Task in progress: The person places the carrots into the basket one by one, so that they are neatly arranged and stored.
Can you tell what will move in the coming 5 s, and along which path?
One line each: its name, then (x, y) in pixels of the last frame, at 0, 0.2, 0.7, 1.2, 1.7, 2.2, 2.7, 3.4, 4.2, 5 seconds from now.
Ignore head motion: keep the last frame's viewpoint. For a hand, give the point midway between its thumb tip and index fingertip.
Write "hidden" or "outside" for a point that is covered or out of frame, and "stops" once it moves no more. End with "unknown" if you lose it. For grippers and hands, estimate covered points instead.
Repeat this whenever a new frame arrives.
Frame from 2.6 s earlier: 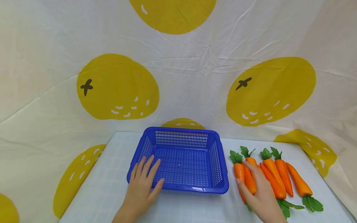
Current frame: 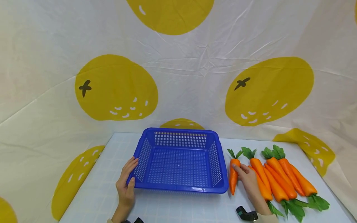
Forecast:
orange toy carrot with green leaves: (234, 175) (234, 175) (234, 170) (242, 154) (229, 138) (206, 132) (182, 130) (158, 142) (158, 156) (163, 164)
right hand: (236, 165) (236, 165) (237, 161) (244, 145) (230, 129) (206, 122) (183, 121) (157, 133) (156, 148) (161, 158)

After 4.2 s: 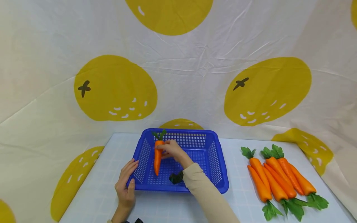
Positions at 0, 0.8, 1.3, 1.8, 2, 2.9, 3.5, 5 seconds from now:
orange toy carrot with green leaves: (158, 156) (163, 164) (162, 165) (159, 165) (157, 164) (151, 165) stops
right hand: (156, 149) (161, 158) (160, 159) (159, 159) (158, 159) (155, 156) (155, 156) (181, 148)

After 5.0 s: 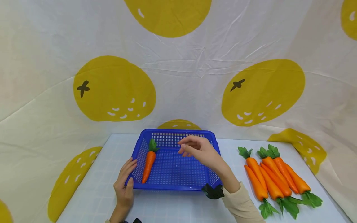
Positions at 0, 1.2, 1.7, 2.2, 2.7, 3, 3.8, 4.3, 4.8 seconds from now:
orange toy carrot with green leaves: (257, 185) (257, 185) (257, 185) (257, 185) (256, 186) (253, 185) (251, 186) (249, 179) (246, 172)
right hand: (180, 147) (243, 160) (244, 166) (251, 168) (252, 172) (250, 177) (247, 178) (246, 171) (246, 163)

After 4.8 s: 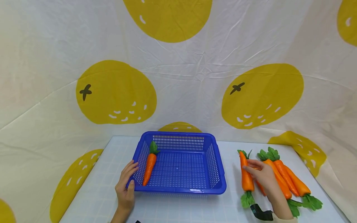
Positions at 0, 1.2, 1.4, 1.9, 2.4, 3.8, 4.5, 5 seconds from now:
orange toy carrot with green leaves: (246, 174) (234, 153) (228, 149) (212, 141) (193, 138) (165, 157) (162, 164) (163, 167)
right hand: (246, 165) (236, 143) (231, 139) (212, 132) (194, 129) (164, 150) (160, 157) (162, 160)

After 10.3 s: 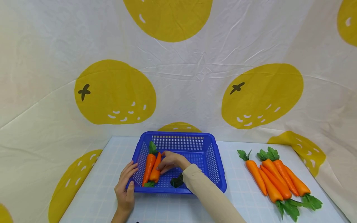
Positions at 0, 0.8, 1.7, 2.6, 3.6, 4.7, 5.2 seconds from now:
orange toy carrot with green leaves: (256, 175) (256, 175) hidden (255, 175) (244, 156) (190, 149) (173, 154)
right hand: (157, 165) (167, 152) (213, 140) (252, 165) (243, 146) (188, 137) (171, 144)

